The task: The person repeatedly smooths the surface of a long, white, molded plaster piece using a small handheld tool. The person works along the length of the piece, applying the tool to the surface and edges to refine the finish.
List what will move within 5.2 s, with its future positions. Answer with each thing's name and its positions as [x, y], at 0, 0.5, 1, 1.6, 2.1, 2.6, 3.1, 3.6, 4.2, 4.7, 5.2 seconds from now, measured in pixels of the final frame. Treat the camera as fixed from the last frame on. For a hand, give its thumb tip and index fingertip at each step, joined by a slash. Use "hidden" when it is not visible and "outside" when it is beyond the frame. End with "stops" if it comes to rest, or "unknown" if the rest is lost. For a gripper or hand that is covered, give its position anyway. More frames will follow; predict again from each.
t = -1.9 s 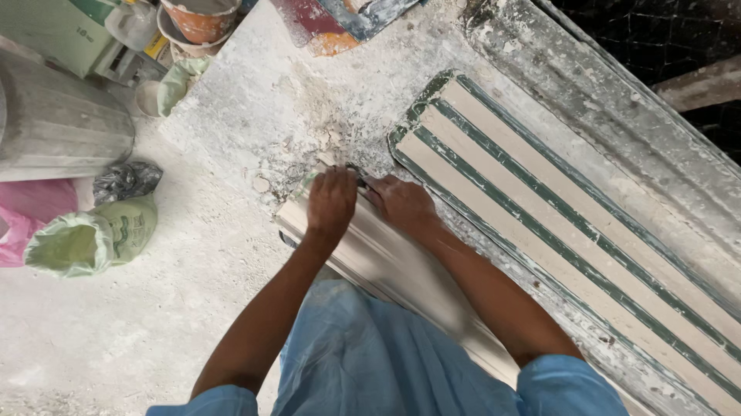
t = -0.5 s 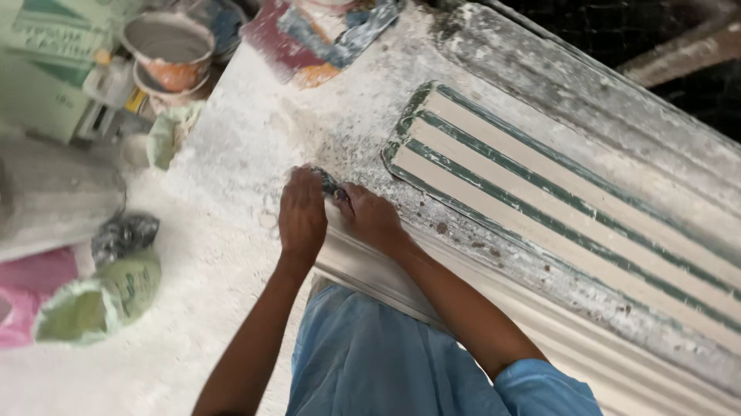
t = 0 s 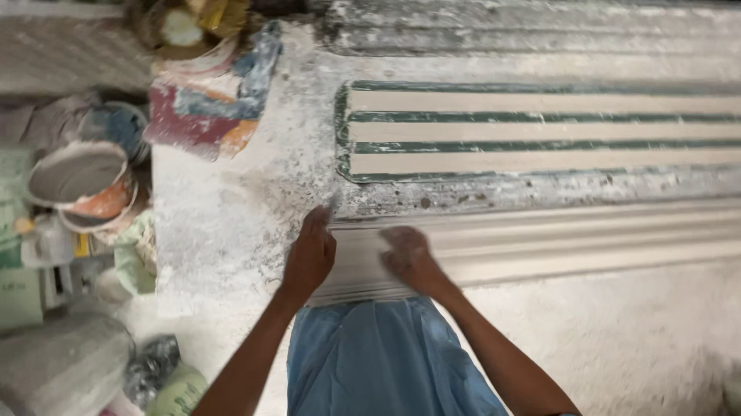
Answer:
small metal scraper with dark handle: [328, 213] [305, 205] [336, 203] [337, 204] [439, 200] [471, 204] [472, 201] [584, 202] [614, 200] [571, 209] [546, 213]
left hand: [326, 236]/[323, 211] [294, 211]/[314, 194] [321, 205]/[343, 194] [315, 204]/[347, 195] [432, 211]/[432, 200] [457, 204]/[465, 199] [461, 206]/[472, 194] [572, 205]/[580, 198] [603, 201]/[602, 195] [569, 221]/[573, 208] [531, 212]/[553, 210]
right hand: [387, 256]/[386, 235] [469, 233]/[505, 220] [452, 243]/[497, 224] [443, 245]/[490, 227] [436, 248]/[478, 225] [454, 246]/[500, 233] [509, 252]/[527, 234] [603, 241]/[634, 228] [602, 239]/[630, 228] [605, 239]/[631, 227] [599, 244]/[625, 233]

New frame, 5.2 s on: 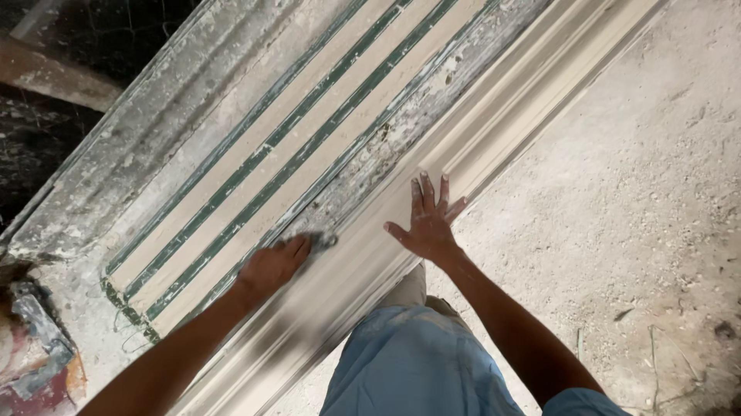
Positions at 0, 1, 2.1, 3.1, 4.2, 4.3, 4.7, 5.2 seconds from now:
small metal scraper with dark handle: [307, 245] [395, 158] [530, 46] [549, 28] outside outside outside outside
left hand: [288, 259]/[313, 235] [386, 168]/[385, 150] [526, 53]/[518, 45] [534, 41]/[544, 24] outside outside outside outside
right hand: [387, 225]/[419, 182] [458, 153]/[486, 119] [579, 59]/[593, 34] [622, 26]/[631, 0] outside outside outside outside

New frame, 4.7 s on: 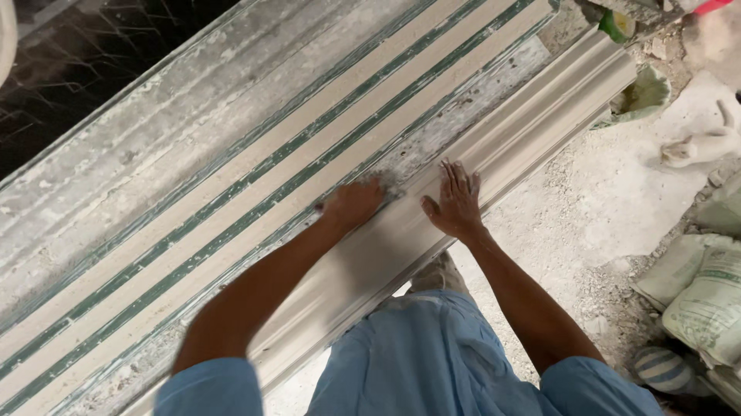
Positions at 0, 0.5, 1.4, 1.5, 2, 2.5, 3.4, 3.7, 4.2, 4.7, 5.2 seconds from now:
small metal scraper with dark handle: [375, 188] [468, 108] [510, 89] [497, 103] [558, 57] [581, 42] [530, 79] [462, 227] [451, 403] outside outside
left hand: [373, 202]/[374, 188] [468, 119]/[462, 114] [507, 97]/[512, 83] [492, 110]/[499, 94] [556, 57]/[555, 49] [579, 41]/[574, 33] [539, 82]/[529, 75] [464, 229]/[449, 222] outside/[454, 389] outside outside
right hand: [425, 197]/[446, 165] [515, 146]/[523, 124] [602, 54]/[606, 40] [607, 50]/[614, 33] [616, 50]/[628, 30] [617, 59]/[635, 27] [603, 39]/[626, 8] [513, 133]/[509, 107] [416, 337]/[402, 336] [298, 400]/[292, 397] outside

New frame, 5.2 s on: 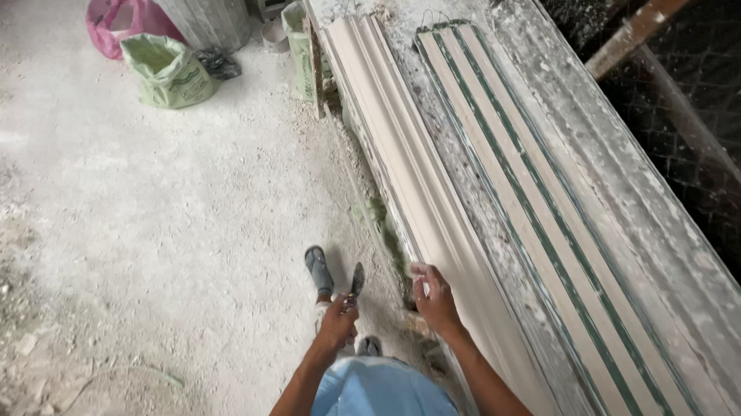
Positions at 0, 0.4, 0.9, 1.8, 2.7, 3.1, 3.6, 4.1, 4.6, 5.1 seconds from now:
small metal scraper with dark handle: [352, 295] [349, 169] [359, 89] [359, 97] [347, 39] [346, 31] [349, 47] [333, 134] [335, 86] [346, 138]
left hand: [355, 311]/[353, 302] [347, 191]/[345, 169] [360, 116]/[356, 94] [357, 109]/[356, 86] [348, 69]/[346, 55] [344, 61]/[345, 45] [349, 56]/[347, 37] [333, 145]/[323, 140] [317, 95]/[320, 88] [332, 125]/[340, 130]
right hand: [417, 281]/[414, 268] [403, 195]/[401, 203] [395, 132]/[405, 113] [397, 136]/[405, 120] [399, 134]/[410, 118] [399, 132]/[409, 118] [397, 132]/[407, 117] [400, 135]/[410, 119] [386, 141]/[399, 123] [355, 189]/[373, 192]

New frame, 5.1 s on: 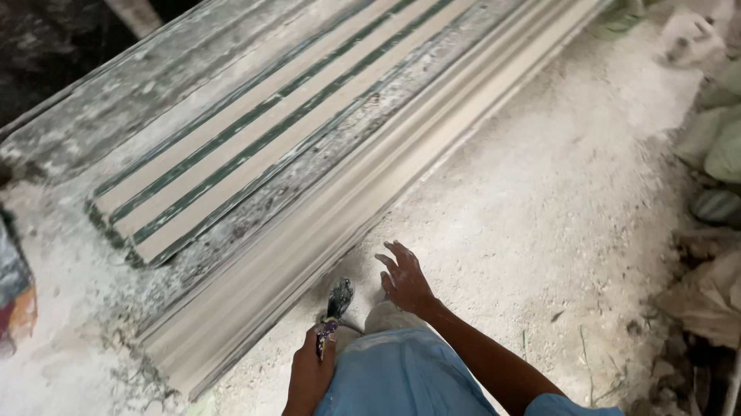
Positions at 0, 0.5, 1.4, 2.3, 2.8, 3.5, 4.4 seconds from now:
small metal scraper with dark handle: [333, 313] [315, 324] [271, 342] [262, 345] [288, 320] [311, 300] [341, 279]
left hand: [331, 338]/[325, 326] [310, 350]/[307, 330] [270, 368]/[274, 355] [258, 376]/[263, 361] [286, 347]/[289, 331] [310, 326]/[309, 310] [338, 309]/[337, 296]
right hand: [384, 275]/[378, 255] [370, 277]/[372, 250] [364, 268]/[367, 236] [365, 268]/[363, 236] [366, 271]/[366, 239] [379, 282]/[382, 255] [387, 282]/[385, 269]

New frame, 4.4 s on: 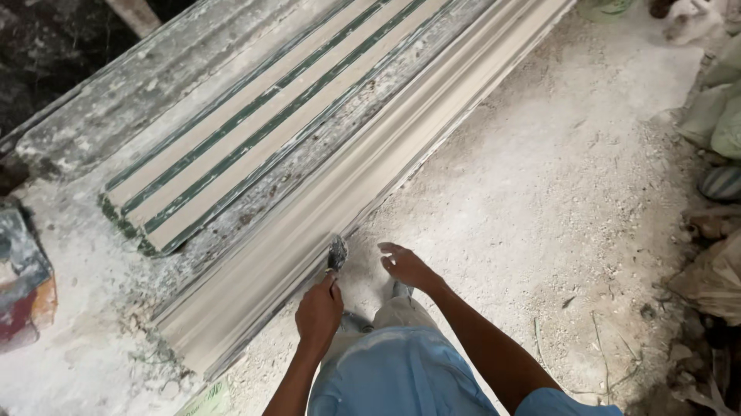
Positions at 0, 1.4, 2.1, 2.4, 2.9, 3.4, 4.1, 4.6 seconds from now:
small metal scraper with dark handle: [335, 261] [375, 245] [392, 236] [406, 217] [429, 193] [456, 162] [478, 140] [494, 131]
left hand: [334, 290]/[333, 278] [378, 268]/[377, 259] [397, 256]/[393, 248] [411, 239]/[408, 233] [434, 214]/[431, 206] [458, 186]/[458, 172] [483, 157]/[479, 155] [498, 150]/[494, 145]
right hand: [383, 262]/[380, 251] [429, 204]/[420, 203] [435, 196]/[425, 195] [435, 193]/[426, 194] [451, 173]/[441, 177] [474, 166]/[465, 169] [499, 131]/[484, 137] [517, 124]/[505, 130]

